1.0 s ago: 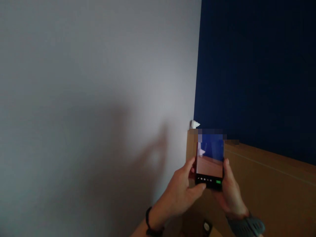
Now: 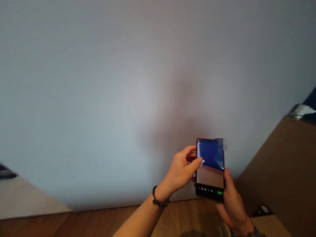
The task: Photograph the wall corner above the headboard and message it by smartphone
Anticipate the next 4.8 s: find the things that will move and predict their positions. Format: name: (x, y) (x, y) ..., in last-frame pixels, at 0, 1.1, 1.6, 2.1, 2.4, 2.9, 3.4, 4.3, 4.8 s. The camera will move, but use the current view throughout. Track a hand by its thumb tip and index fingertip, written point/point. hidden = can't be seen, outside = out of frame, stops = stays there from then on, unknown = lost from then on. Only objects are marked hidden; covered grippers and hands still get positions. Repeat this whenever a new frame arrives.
smartphone in red case: (210, 169) (101, 172) (59, 180) outside outside hidden outside outside outside
left hand: (204, 160)/(203, 151) (83, 181)/(88, 169) (46, 188)/(47, 179) outside unknown
right hand: (223, 168)/(206, 166) (113, 161)/(102, 169) (71, 167)/(60, 178) outside outside unknown

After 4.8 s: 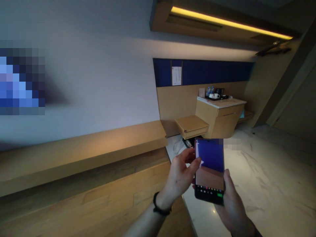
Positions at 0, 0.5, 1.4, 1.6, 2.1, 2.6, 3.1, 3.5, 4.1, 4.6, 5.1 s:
smartphone in red case: (210, 171) (239, 132) (237, 109) (242, 108) (267, 102) (275, 100) (264, 95) (262, 93) stops
left hand: (203, 159)/(203, 153) (240, 128)/(234, 121) (230, 114)/(233, 108) (235, 113)/(237, 108) (260, 106)/(261, 101) (266, 104)/(270, 99) (258, 97)/(261, 94) (257, 95)/(260, 92) stops
right hand: (224, 167)/(205, 165) (250, 130)/(235, 132) (245, 108)/(237, 110) (249, 107)/(241, 109) (275, 101)/(264, 103) (282, 99)/(273, 100) (271, 94)/(264, 95) (268, 92)/(261, 94) stops

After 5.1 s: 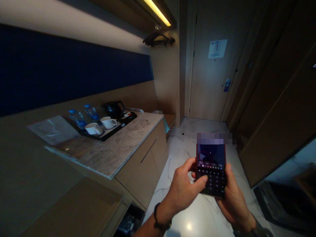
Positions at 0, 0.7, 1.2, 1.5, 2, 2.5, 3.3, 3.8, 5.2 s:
smartphone in red case: (211, 167) (214, 169) (215, 169) (214, 169) (214, 169) (217, 170) (207, 171) (207, 166) (210, 161)
left hand: (204, 179)/(205, 166) (207, 182)/(208, 170) (208, 183)/(209, 169) (208, 185)/(209, 166) (208, 185)/(210, 166) (212, 188)/(213, 171) (211, 149)/(206, 136) (209, 151)/(197, 133) (217, 188)/(201, 155)
right hand: (225, 163)/(206, 161) (228, 166)/(208, 163) (230, 167)/(210, 164) (230, 166)/(209, 164) (229, 166)/(207, 166) (232, 167)/(210, 167) (222, 170)/(201, 168) (221, 165)/(203, 164) (223, 161)/(208, 157)

